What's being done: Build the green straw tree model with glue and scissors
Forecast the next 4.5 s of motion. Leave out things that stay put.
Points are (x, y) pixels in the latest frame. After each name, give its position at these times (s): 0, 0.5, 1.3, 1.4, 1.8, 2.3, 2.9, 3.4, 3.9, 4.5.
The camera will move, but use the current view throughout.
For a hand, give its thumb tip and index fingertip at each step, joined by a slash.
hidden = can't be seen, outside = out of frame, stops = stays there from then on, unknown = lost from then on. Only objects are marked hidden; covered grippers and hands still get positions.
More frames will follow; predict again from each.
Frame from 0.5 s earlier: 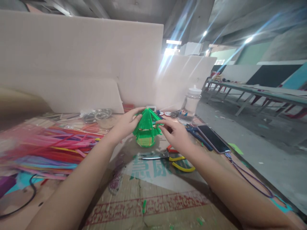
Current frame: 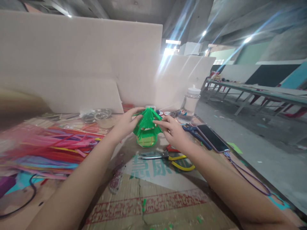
red and yellow handled scissors: (170, 157) (170, 157) (170, 157) (170, 157) (170, 157) (169, 158) (189, 148) (187, 135) (182, 133) (181, 132)
left hand: (143, 115)/(146, 109) (141, 114)/(146, 109) (147, 113)/(148, 110) (145, 112)/(146, 109) (147, 115)/(148, 105) (148, 122)/(147, 108) (147, 117)/(149, 107) stops
right hand: (161, 126)/(151, 123) (162, 121)/(164, 125) (159, 126)/(154, 124) (162, 123)/(160, 123) (175, 144)/(170, 140) (178, 157)/(165, 155) (186, 159)/(177, 146) (185, 143)/(179, 137) (180, 140)/(177, 135) (181, 140)/(178, 135)

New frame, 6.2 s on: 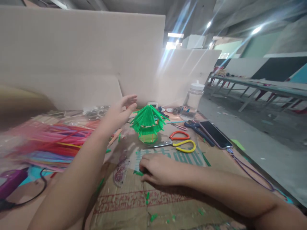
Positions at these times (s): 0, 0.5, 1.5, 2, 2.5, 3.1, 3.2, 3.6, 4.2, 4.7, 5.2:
long green straw: hidden hidden hidden hidden hidden (170, 132) (175, 143) (168, 179) hidden hidden (182, 159)
short green straw piece: (139, 173) (160, 148) hidden hidden hidden (158, 150) stops
left hand: (137, 104)/(138, 97) (123, 104)/(124, 100) (100, 131)/(101, 133) (99, 131)/(100, 135) (101, 133)/(101, 135) (106, 143)/(109, 132) (103, 143)/(109, 132) (100, 135)/(101, 133) (98, 135)/(101, 131) (99, 135)/(101, 132) (100, 147)/(110, 146)
right hand: (142, 181)/(144, 172) (153, 150)/(157, 149) (107, 138)/(107, 136) (102, 134)/(101, 133) (107, 131)/(107, 132) (165, 91)/(168, 95) (169, 92)/(168, 93) (107, 144)/(109, 143) (106, 139)/(105, 134) (108, 137)/(107, 136) (150, 115)/(146, 119)

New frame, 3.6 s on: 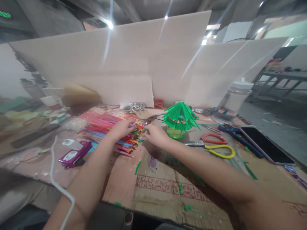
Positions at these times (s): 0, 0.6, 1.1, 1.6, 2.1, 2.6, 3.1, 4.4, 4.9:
long green straw: (200, 180) hidden hidden (222, 161) (233, 136) (226, 137) (223, 134) (204, 140) (204, 140)
long green straw: hidden hidden hidden (143, 143) (172, 116) (209, 142) (250, 146) (226, 156) (224, 151)
left hand: (136, 127)/(136, 126) (135, 126)/(136, 124) (135, 127)/(136, 124) (136, 136)/(143, 138) (181, 109)/(180, 122) (204, 121)/(193, 134) (185, 149)/(186, 152) (181, 113)/(180, 103) (183, 111)/(181, 105)
right hand: (142, 135)/(143, 135) (140, 131)/(138, 127) (144, 129)/(143, 128) (189, 113)/(182, 117) (216, 99)/(205, 99) (210, 111)/(202, 112) (226, 110)/(224, 115) (201, 122)/(196, 117) (202, 125)/(203, 129)

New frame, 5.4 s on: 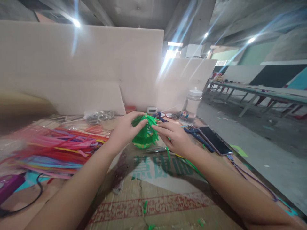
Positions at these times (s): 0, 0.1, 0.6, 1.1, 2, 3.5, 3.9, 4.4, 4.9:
blue hot glue gun: (161, 118) (161, 118) (161, 118) (161, 118) (161, 118) (161, 118) (159, 117) (167, 105) (168, 107)
long green straw: (188, 162) (188, 162) (183, 155) (183, 156) (182, 155) (182, 154) (179, 152) (182, 155) (184, 156)
left hand: (147, 120)/(146, 116) (147, 120)/(146, 116) (145, 119)/(145, 115) (146, 120)/(145, 116) (143, 121)/(142, 113) (141, 116)/(141, 114) (140, 116)/(142, 114) stops
right hand: (160, 133)/(151, 128) (160, 133)/(152, 128) (161, 128)/(165, 131) (161, 130)/(163, 130) (165, 128)/(164, 129) (173, 124)/(172, 120) (158, 123)/(160, 119) (165, 111)/(163, 113) (168, 115)/(167, 112)

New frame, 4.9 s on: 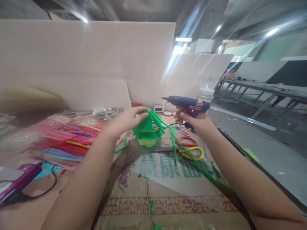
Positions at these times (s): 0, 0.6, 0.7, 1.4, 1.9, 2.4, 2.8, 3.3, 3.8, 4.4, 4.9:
blue hot glue gun: (188, 105) (185, 102) (183, 105) (179, 112) (179, 113) (179, 114) (179, 115) (178, 116) (178, 117) (176, 119) (175, 121)
right hand: (178, 114)/(176, 110) (180, 115)/(175, 119) (178, 118)/(175, 122) (173, 123)/(176, 123) (172, 123)/(176, 122) (172, 123)/(174, 121) (172, 123)/(174, 122) (172, 125)/(175, 121) (172, 126)/(174, 124) (172, 128)/(173, 125) (171, 130)/(169, 124)

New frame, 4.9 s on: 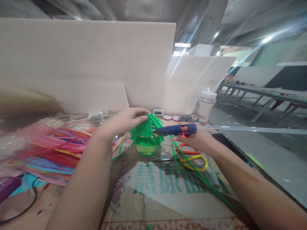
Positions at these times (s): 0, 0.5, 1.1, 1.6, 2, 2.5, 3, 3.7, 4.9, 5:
blue hot glue gun: (177, 130) (177, 132) (177, 134) (178, 131) (178, 130) (179, 127) (181, 125) (181, 123) (177, 131) (177, 130)
right hand: (171, 137)/(169, 130) (172, 139)/(171, 136) (173, 143)/(174, 138) (172, 139)/(172, 133) (172, 137)/(173, 131) (173, 134)/(174, 128) (172, 130)/(177, 130) (173, 129)/(175, 125) (173, 139)/(171, 131) (173, 139)/(171, 132)

